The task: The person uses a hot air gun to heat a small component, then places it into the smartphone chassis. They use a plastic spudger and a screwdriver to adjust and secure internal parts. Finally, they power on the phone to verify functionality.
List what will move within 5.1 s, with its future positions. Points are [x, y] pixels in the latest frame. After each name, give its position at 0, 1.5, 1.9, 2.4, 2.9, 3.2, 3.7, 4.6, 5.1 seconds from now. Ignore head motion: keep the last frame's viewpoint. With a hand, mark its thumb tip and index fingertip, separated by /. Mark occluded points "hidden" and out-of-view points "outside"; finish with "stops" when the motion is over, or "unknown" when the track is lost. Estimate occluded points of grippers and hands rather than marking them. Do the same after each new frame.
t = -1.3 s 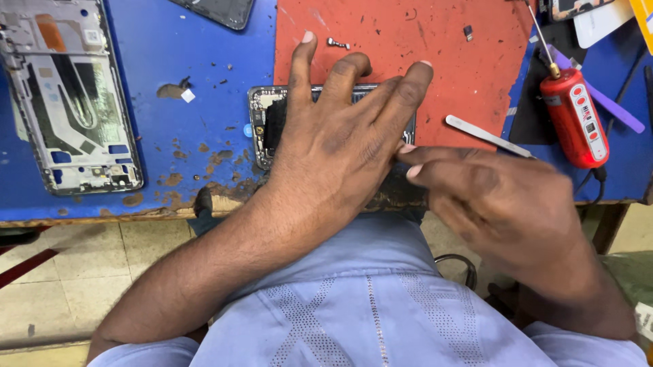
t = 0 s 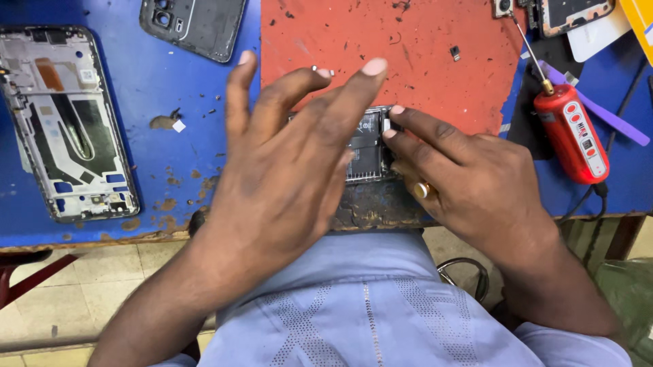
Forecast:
gold precision screwdriver: [420, 189] [427, 196] [427, 183] [430, 175] [417, 179] [433, 178] [426, 177] [423, 170] [473, 13]
left hand: [342, 152]/[369, 71] [370, 178]/[385, 140] [364, 178]/[381, 147] [376, 194]/[380, 164] [375, 190]/[378, 161] [357, 181]/[360, 144] [354, 187]/[359, 151] [356, 169]/[359, 121] outside/[211, 25]
right hand: [400, 165]/[394, 136] [424, 163]/[409, 131] [427, 154]/[409, 125] [408, 148]/[399, 116] [411, 152]/[395, 122] [409, 149]/[398, 123] [409, 156]/[392, 122] [411, 163]/[381, 124] [461, 15]/[475, 6]

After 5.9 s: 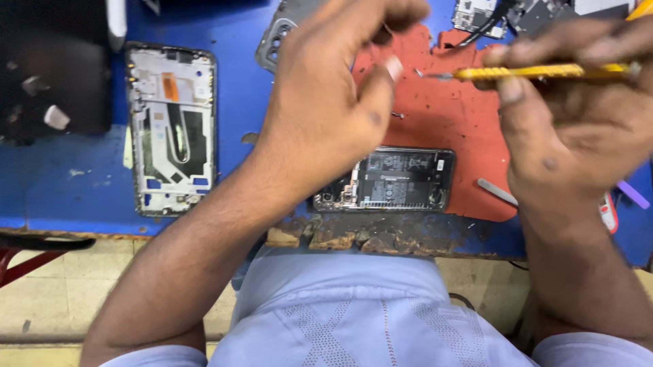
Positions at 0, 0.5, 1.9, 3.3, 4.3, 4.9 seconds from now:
gold precision screwdriver: [531, 72] [529, 122] [533, 133] [494, 163] [465, 154] hidden
left hand: [386, 59]/[404, 17] [441, 122]/[436, 107] [440, 122]/[439, 110] [422, 133]/[413, 122] [423, 134]/[418, 124] [423, 132]/[422, 123]
right hand: [514, 73]/[570, 52] [531, 128]/[600, 127] [534, 136]/[594, 134] [481, 158]/[518, 160] [464, 174]/[472, 164] [460, 166]/[478, 151]

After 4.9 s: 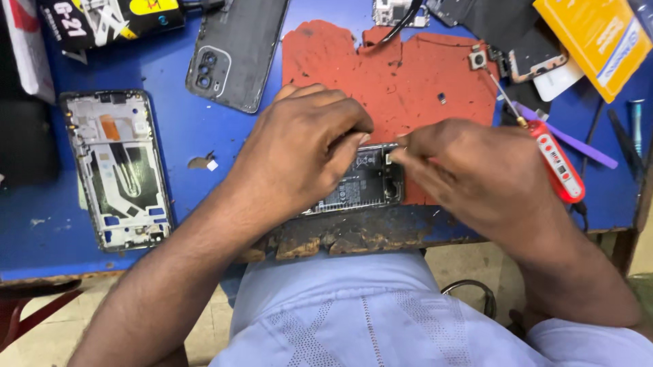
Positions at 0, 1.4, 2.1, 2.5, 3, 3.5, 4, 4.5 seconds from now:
gold precision screwdriver: hidden hidden hidden [499, 111] [463, 157] [461, 156] [461, 153] [470, 149]
left hand: [359, 141]/[356, 134] [360, 164]/[356, 159] [357, 165]/[351, 161] [360, 161]/[356, 150] [374, 165]/[361, 148] [372, 163]/[359, 147] [366, 162]/[364, 147] [376, 172]/[364, 153]
right hand: [403, 167]/[414, 151] [403, 162]/[409, 142] [394, 158]/[403, 142] [463, 114]/[482, 98] [438, 156]/[497, 148] [431, 153]/[491, 145] [433, 147]/[483, 134] [444, 148]/[499, 130]

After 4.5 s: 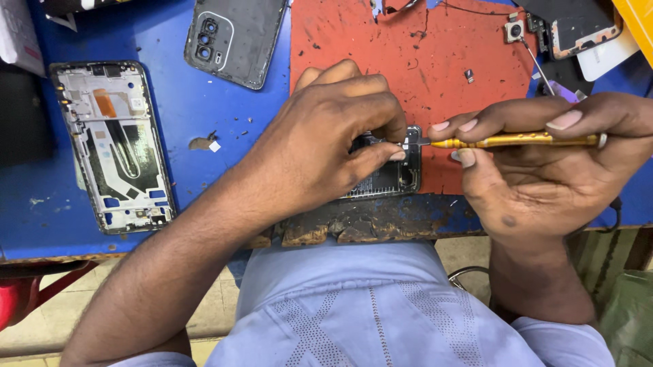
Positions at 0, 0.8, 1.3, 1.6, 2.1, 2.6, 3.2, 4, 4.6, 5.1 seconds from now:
gold precision screwdriver: [508, 140] [479, 139] [480, 136] [470, 132] [440, 133] [441, 134] [514, 146] [520, 154] [515, 153] [514, 151]
left hand: [399, 161]/[387, 140] [383, 152]/[380, 146] [383, 153]/[383, 146] [383, 148]/[382, 143] [383, 149]/[382, 144] [385, 147]/[381, 146] [395, 155]/[386, 137] [407, 152]/[397, 133] stops
right hand: [477, 137]/[547, 120] [457, 138]/[495, 129] [438, 139]/[472, 117] [442, 138]/[469, 126] [439, 149]/[457, 136] [442, 141]/[459, 124] [483, 139]/[555, 118] [487, 138]/[556, 127] [479, 139]/[546, 120] [477, 138]/[512, 124]

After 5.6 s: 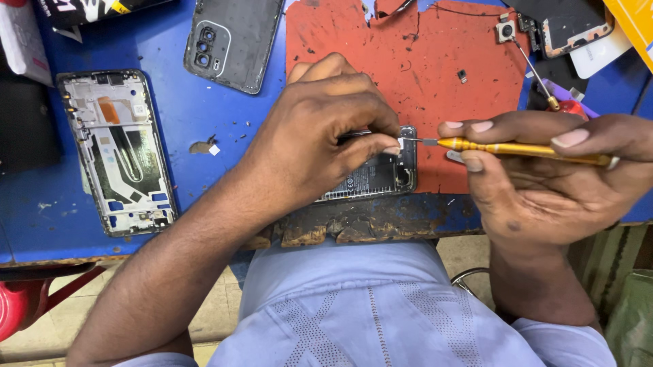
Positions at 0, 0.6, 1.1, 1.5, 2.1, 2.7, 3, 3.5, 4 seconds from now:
gold precision screwdriver: [512, 149] [461, 173] [450, 175] [435, 172] [411, 169] [428, 168] [437, 167] [452, 167] [489, 160]
left hand: [396, 152]/[387, 133] [377, 162]/[380, 151] [376, 162]/[375, 150] [372, 157]/[370, 151] [378, 139]/[384, 135] [374, 135]/[386, 129] [382, 142]/[386, 133] [386, 156]/[387, 140] [390, 160]/[382, 140]
right hand: [475, 137]/[508, 129] [432, 170]/[468, 163] [421, 170]/[456, 171] [422, 178]/[439, 165] [413, 179]/[437, 173] [422, 192]/[426, 175] [418, 191]/[434, 180] [427, 169]/[444, 154] [459, 158]/[523, 147]

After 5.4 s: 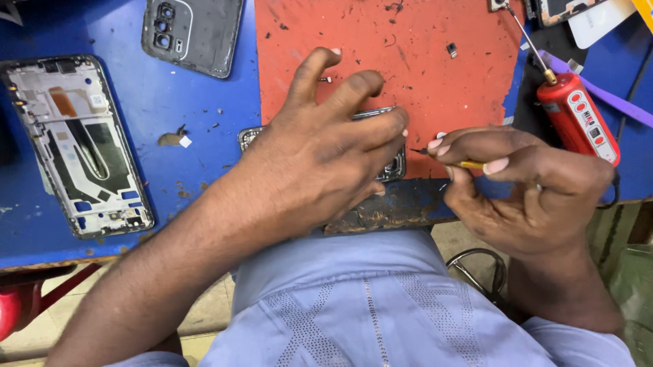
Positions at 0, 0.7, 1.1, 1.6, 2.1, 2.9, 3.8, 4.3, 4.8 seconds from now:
gold precision screwdriver: [471, 165] [480, 158] [488, 157] [493, 158] [455, 171] [432, 173] hidden hidden [435, 179]
left hand: [375, 192]/[387, 150] [378, 190]/[397, 139] [377, 190]/[399, 140] [382, 191]/[399, 145] [381, 191]/[398, 140] [374, 191]/[396, 136] [379, 189]/[404, 130] [381, 190]/[405, 126] [379, 184]/[387, 102]
right hand: [450, 162]/[496, 164] [456, 154]/[511, 151] [464, 156]/[519, 149] [465, 157]/[520, 173] [432, 176]/[479, 173] [430, 189]/[452, 176] [427, 195]/[429, 172] [420, 182]/[434, 159] [433, 176]/[419, 135]

